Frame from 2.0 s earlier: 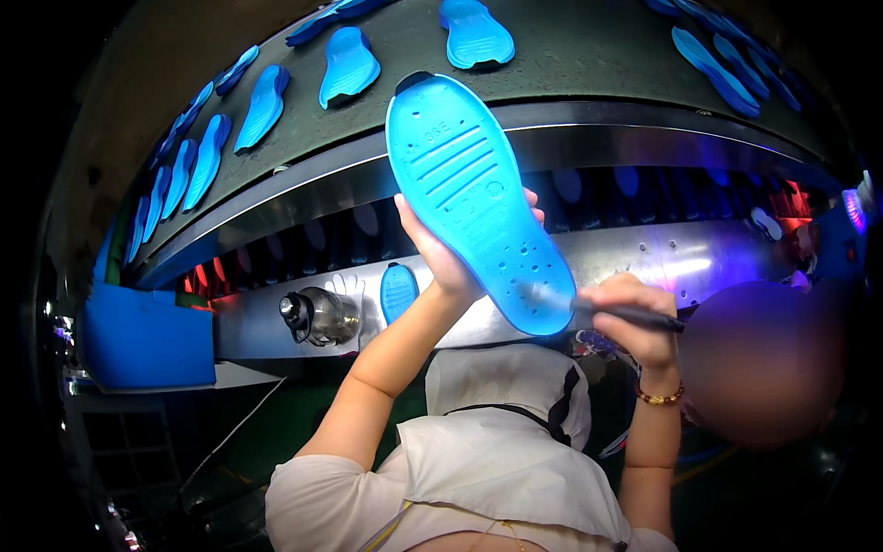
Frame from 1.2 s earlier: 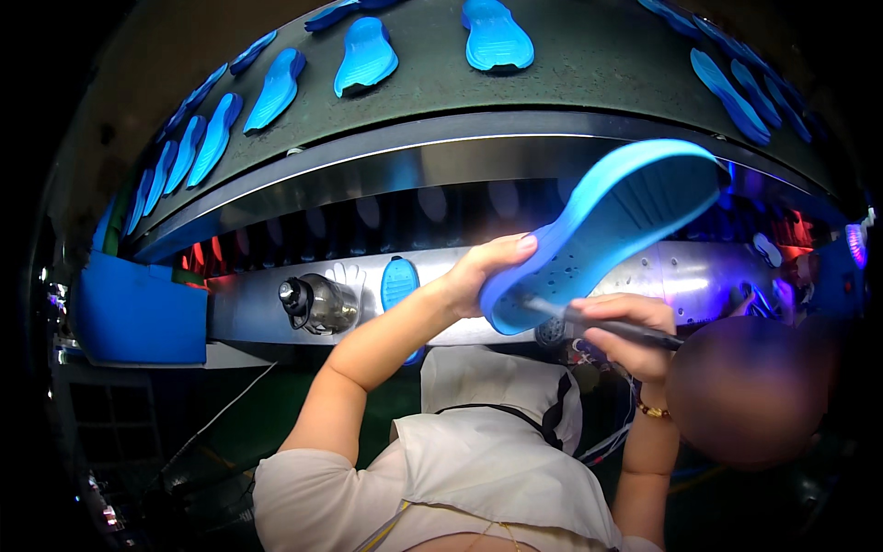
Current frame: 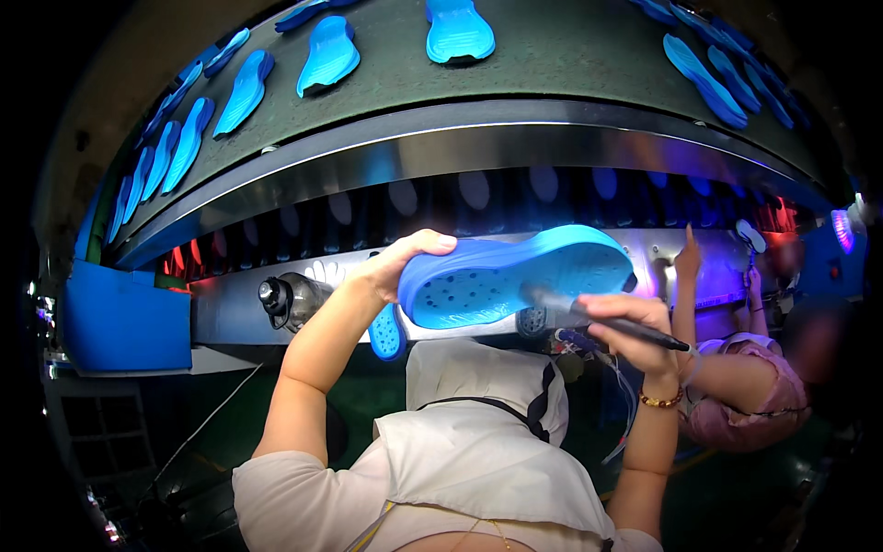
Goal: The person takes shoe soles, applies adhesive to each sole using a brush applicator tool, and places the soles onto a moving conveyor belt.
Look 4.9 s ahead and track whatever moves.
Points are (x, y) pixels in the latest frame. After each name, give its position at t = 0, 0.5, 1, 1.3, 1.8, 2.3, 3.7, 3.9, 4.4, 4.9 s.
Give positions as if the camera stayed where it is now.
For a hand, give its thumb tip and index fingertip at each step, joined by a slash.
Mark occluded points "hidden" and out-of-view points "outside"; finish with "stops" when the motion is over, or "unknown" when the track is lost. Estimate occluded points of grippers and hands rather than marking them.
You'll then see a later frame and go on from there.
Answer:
blue shoe sole: (515, 279) (514, 285) (502, 259) (492, 229) (544, 195) (553, 175) (560, 277) (552, 277) (593, 156) (587, 47)
black-handled glue brush: (610, 320) (583, 311) (569, 372) (574, 368) (581, 336) (597, 313) (597, 298) (642, 279) (654, 340) (638, 316)
left hand: (447, 237)/(482, 256) (466, 228)/(542, 247) (439, 211)/(529, 212) (425, 180)/(520, 183) (488, 215)/(540, 213) (476, 188)/(535, 186) (531, 248)/(551, 272) (528, 248)/(549, 272) (543, 134)/(575, 143) (616, 251)/(618, 257)
right hand: (589, 339)/(584, 319) (556, 317)/(556, 302) (549, 371)/(545, 355) (565, 367)/(559, 350) (570, 335)/(570, 313) (579, 323)/(577, 303) (591, 298)/(584, 286) (623, 275)/(622, 269) (664, 335)/(647, 329) (639, 302)/(625, 296)

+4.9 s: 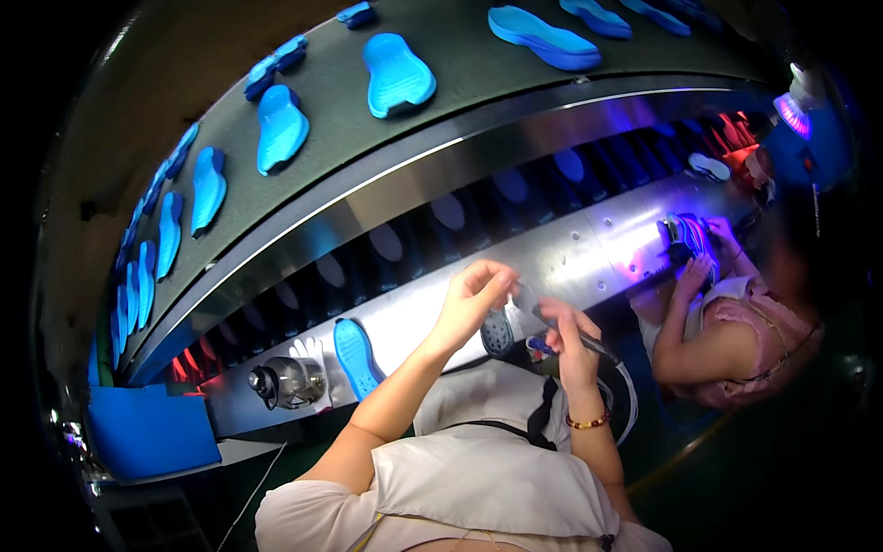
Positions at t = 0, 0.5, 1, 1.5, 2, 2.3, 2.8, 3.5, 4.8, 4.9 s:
blue shoe sole: (399, 75) (399, 75) (399, 75) (399, 75) (399, 75) (399, 75) (393, 81) (351, 78) stops
blue shoe sole: (544, 37) (544, 37) (544, 37) (544, 37) (544, 37) (544, 37) (544, 37) (538, 23) (467, 296) (487, 297)
black-handled glue brush: (563, 326) (550, 342) (522, 355) (504, 350) (510, 354) (538, 353) (545, 344) (564, 343) (575, 309) (561, 285)
left hand: (502, 271)/(513, 275) (515, 310)/(513, 310) (493, 325)/(484, 327) (470, 313)/(474, 311) (463, 301)/(461, 308) (403, 189)/(400, 184) (419, 82)/(352, 64) (572, 64)/(557, 35) (400, 276)/(483, 276) (417, 273)/(503, 275)
right hand: (559, 312)/(543, 309) (523, 329)/(513, 301) (511, 343)/(499, 313) (498, 343)/(487, 307) (508, 350)/(494, 311) (523, 340)/(524, 332) (522, 339)/(526, 331) (547, 331)/(544, 324) (555, 310)/(549, 292) (550, 288)/(543, 272)

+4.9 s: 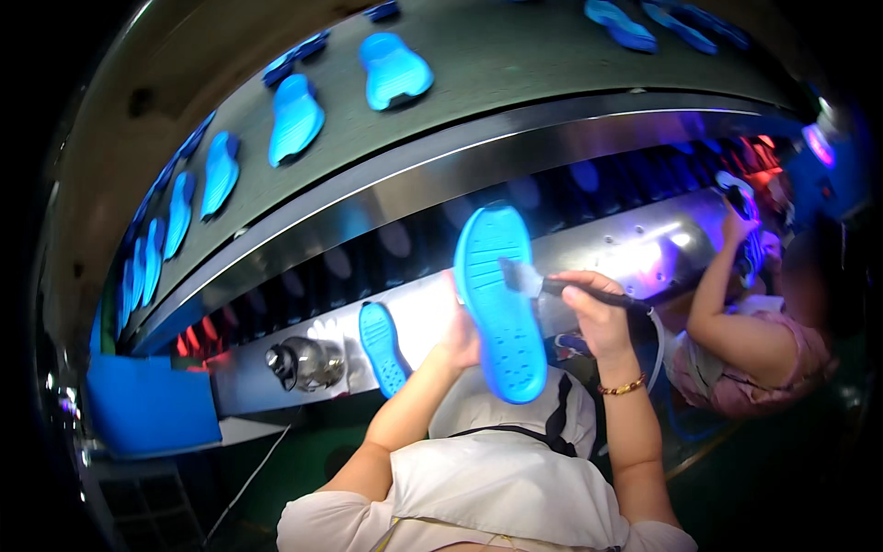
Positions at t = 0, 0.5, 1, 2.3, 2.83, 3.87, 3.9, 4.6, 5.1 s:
blue shoe sole: (501, 301) (484, 301) (487, 308) (424, 232) (530, 244) (476, 293) (470, 290) (467, 284) (437, 240)
black-handled glue brush: (577, 290) (497, 306) (532, 291) (567, 325) (563, 323) (574, 353) (575, 358) (539, 307) (566, 338)
left hand: (435, 273)/(518, 279) (429, 280)/(495, 272) (421, 270)/(504, 270) (349, 237)/(447, 198) (469, 261)/(515, 258) (409, 259)/(454, 272) (397, 252)/(446, 264) (396, 248)/(479, 232) (362, 215)/(453, 191)
right hand: (567, 292)/(560, 277) (490, 308)/(488, 295) (508, 304)/(499, 285) (552, 337)/(541, 318) (537, 339)/(526, 322) (565, 362)/(555, 343) (566, 365)/(556, 346) (521, 334)/(514, 317) (549, 349)/(537, 328)

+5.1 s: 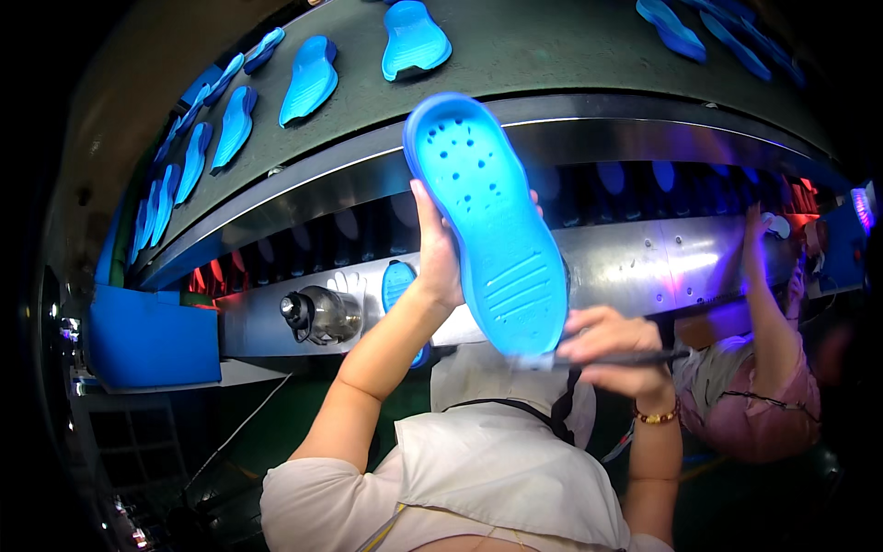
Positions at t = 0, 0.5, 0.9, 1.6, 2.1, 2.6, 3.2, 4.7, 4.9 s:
blue shoe sole: (487, 225) (538, 185) (555, 177) (584, 296) (561, 292) (581, 261) (557, 275) (537, 25) (537, 25)
blue shoe sole: (671, 29) (671, 29) (671, 29) (671, 29) (671, 29) (671, 29) (671, 29) (671, 29) (765, 75)
black-handled glue brush: (600, 359) (587, 324) (588, 338) (607, 350) (640, 337) (609, 306) (591, 281) (650, 341) (653, 333)
left hand: (407, 181)/(514, 173) (468, 223)/(523, 207) (470, 204)/(531, 194) (560, 259)/(567, 281) (537, 255)/(544, 275) (535, 239)/(562, 255) (540, 258)/(559, 269) (564, 31)/(590, 40) (695, 55)/(679, 35)
right hand: (580, 365)/(574, 342) (569, 334)/(569, 314) (577, 336)/(572, 316) (595, 362)/(582, 350) (629, 342)/(619, 327) (596, 312)/(585, 300) (574, 282)/(585, 263) (688, 336)/(659, 323) (668, 335)/(653, 320)

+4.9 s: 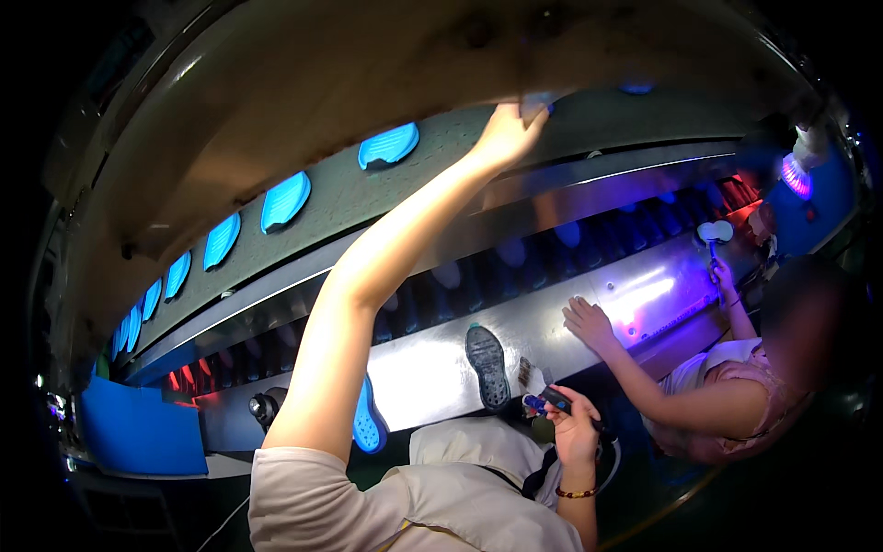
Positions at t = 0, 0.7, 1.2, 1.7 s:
blue shoe sole: (535, 101) (406, 236) (444, 371) (475, 368)
black-handled glue brush: (563, 402) (554, 387) (533, 354) (493, 333)
left hand: (535, 104)/(525, 87) (364, 280)/(357, 261) (414, 360)/(466, 358) (423, 340)/(482, 337)
right hand: (580, 400)/(562, 389) (549, 383)/(545, 373) (533, 357)/(524, 342) (474, 331)/(473, 321)

